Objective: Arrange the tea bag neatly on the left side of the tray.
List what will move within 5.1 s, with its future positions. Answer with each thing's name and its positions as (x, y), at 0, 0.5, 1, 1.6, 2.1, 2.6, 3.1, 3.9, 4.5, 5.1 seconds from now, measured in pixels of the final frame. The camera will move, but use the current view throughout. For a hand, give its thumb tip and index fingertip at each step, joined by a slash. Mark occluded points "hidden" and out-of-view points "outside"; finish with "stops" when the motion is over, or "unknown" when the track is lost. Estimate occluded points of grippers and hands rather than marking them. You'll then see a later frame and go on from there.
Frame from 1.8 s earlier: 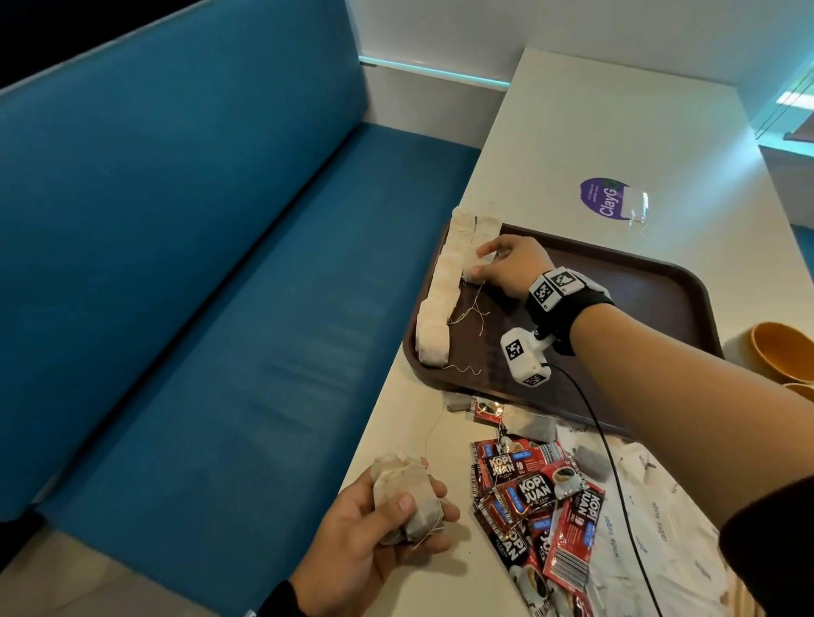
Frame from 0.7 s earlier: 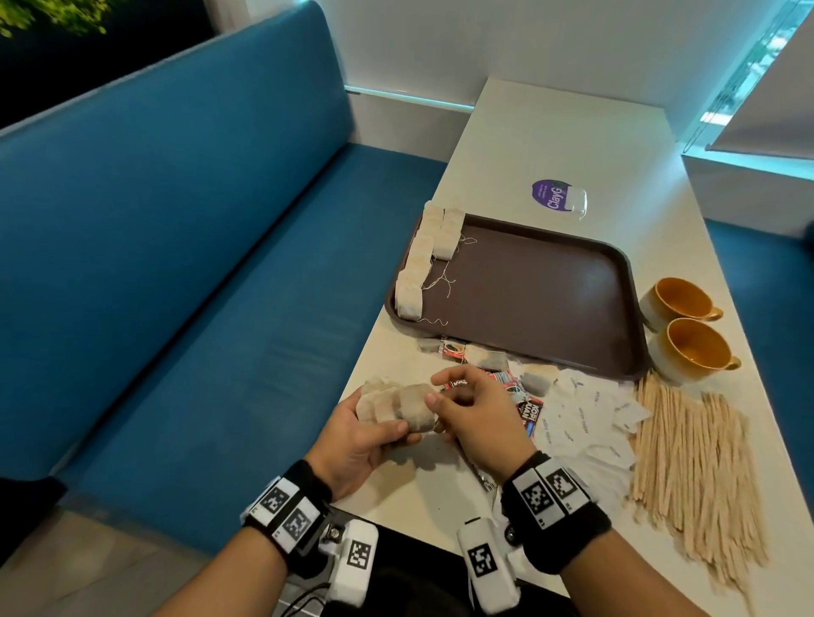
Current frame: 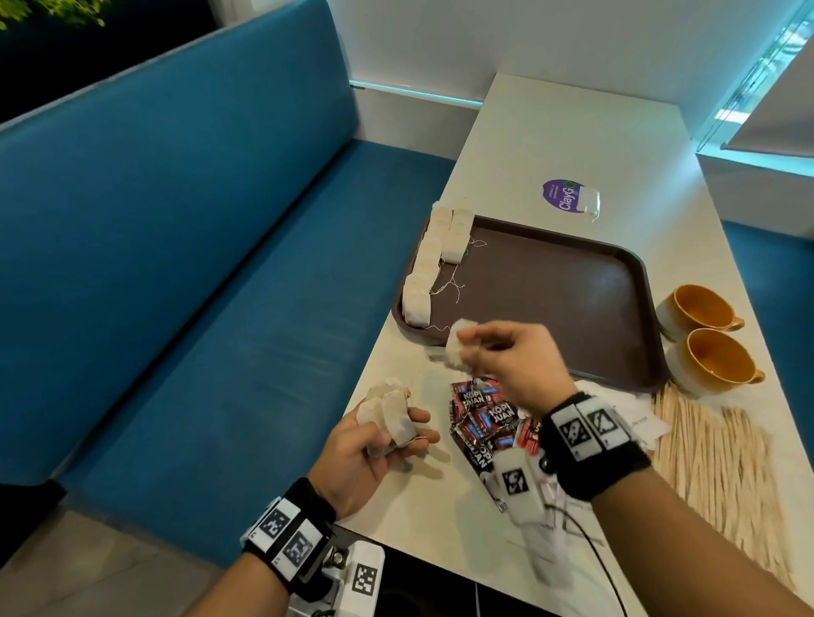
white tea bag: (459, 342) (454, 255) (451, 260) (451, 263) (451, 263) (451, 263) (451, 263) hidden hidden hidden
white tea bag: hidden hidden hidden hidden hidden (423, 420) (471, 304) (450, 271) stops
left hand: (389, 443)/(409, 403) (405, 434)/(414, 411) (408, 434)/(414, 403) (404, 414)/(418, 408) (416, 436)/(413, 404) (429, 447)/(420, 412) (391, 455)/(416, 409) (415, 430)/(418, 409) stops
right hand: (461, 354)/(459, 337) (455, 263)/(455, 248) (447, 266)/(450, 255) (450, 294)/(450, 288) (427, 409)/(428, 388) (440, 405)/(439, 415) (489, 294)/(487, 301) (456, 248)/(461, 250) (440, 277)/(447, 265) (430, 381)/(433, 364)

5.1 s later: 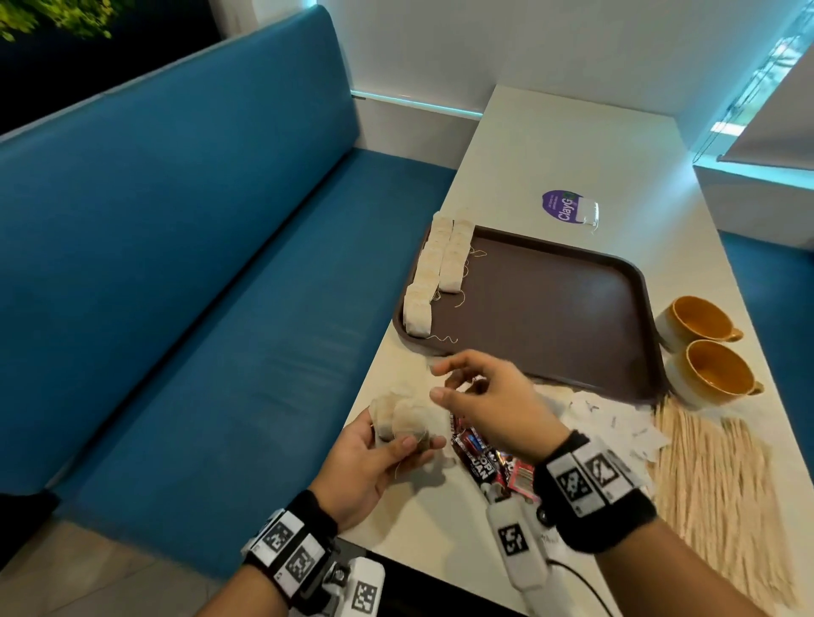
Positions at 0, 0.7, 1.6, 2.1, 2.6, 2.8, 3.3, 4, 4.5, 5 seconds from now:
white tea bag: hidden (431, 440) (460, 295) (448, 291) (448, 290) (448, 292) (448, 292) (448, 292) hidden hidden
white tea bag: hidden hidden hidden hidden hidden hidden (422, 424) (446, 390) (447, 301) (447, 301)
left hand: (415, 439)/(414, 412) (423, 456)/(426, 436) (409, 428)/(417, 411) (408, 433)/(418, 413) (405, 434)/(421, 419) (403, 433)/(417, 421) (406, 427)/(411, 425) (406, 442)/(417, 423) (406, 444)/(418, 415) (405, 444)/(417, 412)
right hand: (432, 392)/(435, 374) (450, 436)/(446, 434) (468, 300)/(465, 285) (451, 290)/(455, 279) (448, 279)/(455, 273) (448, 303)/(451, 305) (426, 450)/(427, 441) (457, 395)/(452, 385) (456, 306)/(451, 295) (443, 299)/(448, 290)

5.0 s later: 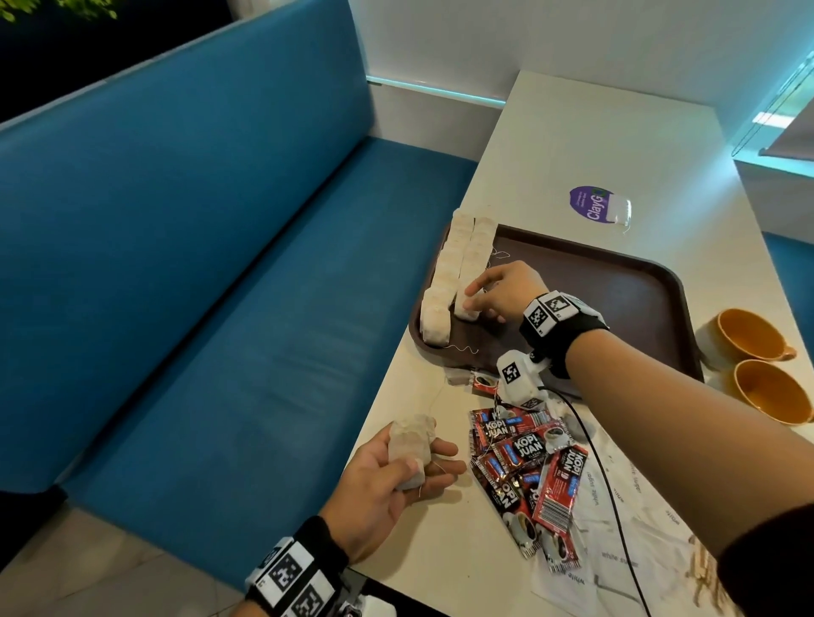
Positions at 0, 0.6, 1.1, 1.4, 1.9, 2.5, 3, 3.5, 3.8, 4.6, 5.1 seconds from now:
white tea bag: hidden hidden hidden (445, 462) (474, 448) (504, 407) (467, 385) (470, 315) (467, 314) (465, 315) (472, 323)
left hand: (422, 468)/(435, 431) (419, 454)/(433, 440) (432, 459)/(437, 454) (434, 467)/(427, 440) (422, 448)/(437, 447) (433, 455)/(431, 460) (432, 452)/(431, 453) (427, 453)/(430, 450) (425, 454)/(432, 449) (427, 456)/(427, 431) (421, 456)/(415, 437)
right hand: (464, 306)/(468, 296) (466, 313)/(471, 306) (444, 467)/(454, 431) (453, 468)/(457, 457) (484, 431)/(478, 436) (500, 399)/(496, 398) (473, 374)/(466, 366) (472, 298)/(477, 302) (462, 292)/(469, 283) (464, 326)/(470, 315) (445, 455)/(452, 441)

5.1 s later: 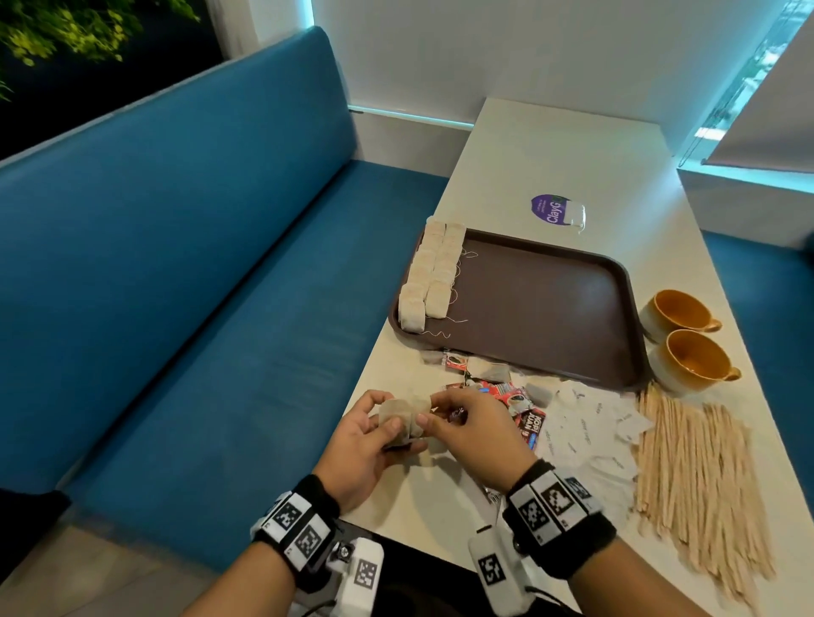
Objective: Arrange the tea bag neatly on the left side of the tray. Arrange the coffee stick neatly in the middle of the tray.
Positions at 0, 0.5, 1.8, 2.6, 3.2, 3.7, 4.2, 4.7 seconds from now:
bunch of tea bags: (397, 419) (400, 422) (384, 383) hidden hidden hidden (424, 398) (415, 409)
white tea bag: (417, 413) (440, 385) (437, 309) (439, 315) stops
white tea bag: (490, 371) (490, 371) (490, 371) (490, 371) (490, 371) (490, 371) (490, 371) (478, 387)
left hand: (400, 421)/(394, 405) (400, 427)/(408, 427) (379, 384)/(384, 387) (430, 336)/(425, 321) (425, 340)/(423, 315) (433, 362)/(440, 353) (427, 397)/(440, 385) (419, 425)/(434, 391)
right hand: (419, 415)/(425, 405) (451, 379)/(455, 382) (431, 313)/(432, 300) (435, 322)/(445, 327) (435, 326)/(440, 319) (492, 333)/(491, 334) (485, 394)/(483, 375) (480, 384)/(466, 366)

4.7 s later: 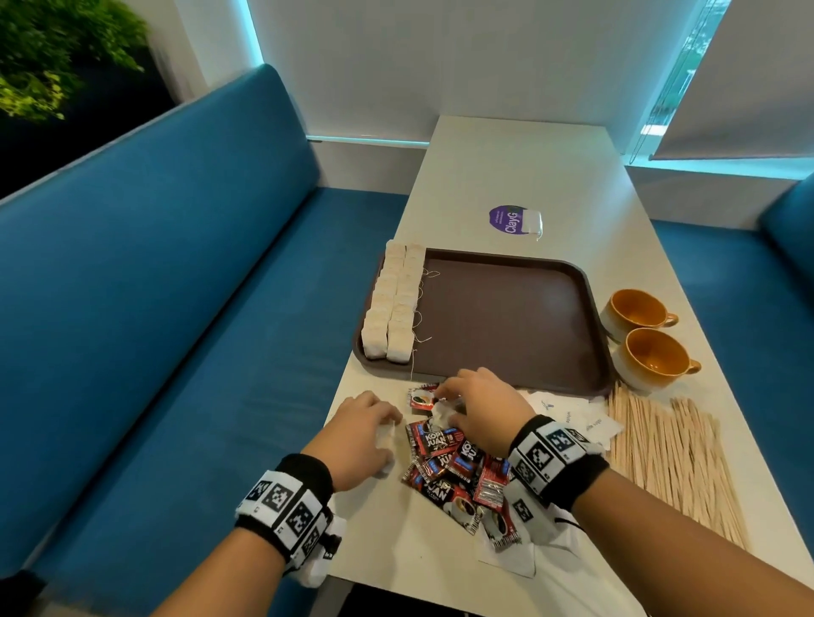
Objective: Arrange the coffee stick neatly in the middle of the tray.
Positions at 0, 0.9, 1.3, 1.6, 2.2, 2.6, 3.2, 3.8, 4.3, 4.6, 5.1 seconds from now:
bunch of tea bags: (385, 441) (440, 453) (451, 474) (438, 473) (361, 476) (392, 493) (389, 468) hidden hidden hidden hidden
white tea bag: (445, 411) (465, 485) (459, 482) hidden hidden hidden hidden hidden hidden hidden hidden
white tea bag: hidden (513, 415) (513, 415) (513, 415) (513, 412) (501, 395) hidden hidden hidden hidden hidden
pile of red coffee sachets: (455, 471) (455, 471) (455, 471) (455, 471) (455, 471) (455, 471) (455, 471) (447, 472) (439, 473) (445, 477) (441, 481)
pile of white sugar packets: (566, 426) (566, 426) (566, 426) (566, 426) (566, 426) (566, 426) (566, 426) (541, 471) (536, 468) (529, 458) (518, 462)
left hand: (389, 458)/(403, 421) (445, 457)/(427, 445) (448, 438)/(455, 455) (465, 504)/(478, 461) (385, 492)/(388, 451) (408, 451)/(419, 470) (412, 458)/(423, 442) (436, 487)/(433, 424) (424, 508)/(413, 424) (460, 495)/(443, 412) (454, 477)/(433, 393)
right hand: (448, 408)/(433, 391) (471, 476)/(474, 464) (464, 477)/(462, 445) (450, 478)/(452, 463) (498, 424)/(502, 399) (498, 398)/(495, 390) (438, 466)/(433, 450) (483, 468)/(481, 436) (512, 459)/(518, 415) (493, 477)/(496, 428) (505, 467)/(500, 423)

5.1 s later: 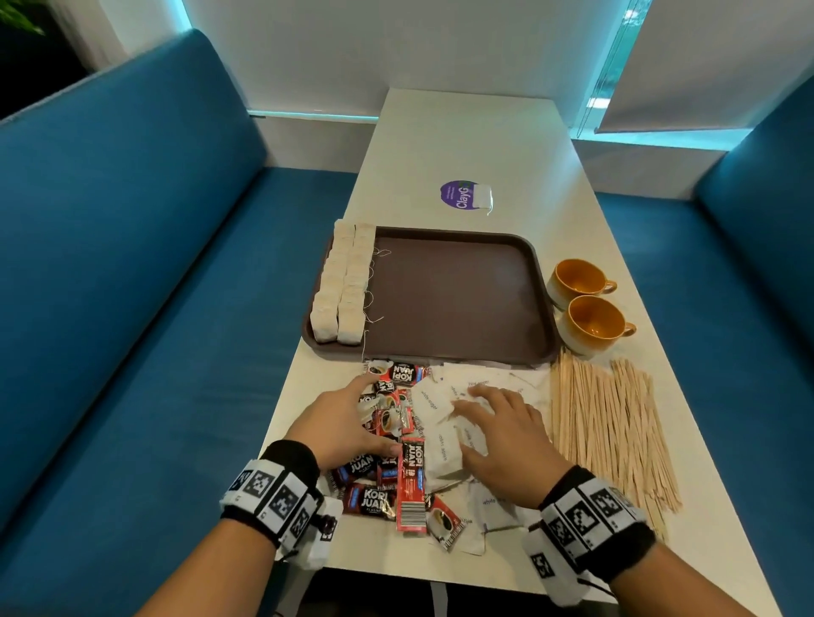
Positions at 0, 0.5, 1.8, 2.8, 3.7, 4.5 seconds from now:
bunch of tea bags: hidden (340, 403) (287, 423) (309, 408) (300, 411) (296, 413)
pile of white sugar packets: (468, 433) (466, 437) (472, 464) stops
left hand: (405, 452)/(384, 372) (350, 432)/(359, 398) (300, 439)/(312, 408) (302, 428)/(314, 406) (302, 415)/(308, 407) (297, 417)/(306, 407)
right hand: (456, 438)/(451, 397) (474, 411)/(484, 381) (354, 315)/(356, 315) (333, 333)/(339, 332) (342, 332)/(343, 324) (322, 338)/(330, 329)

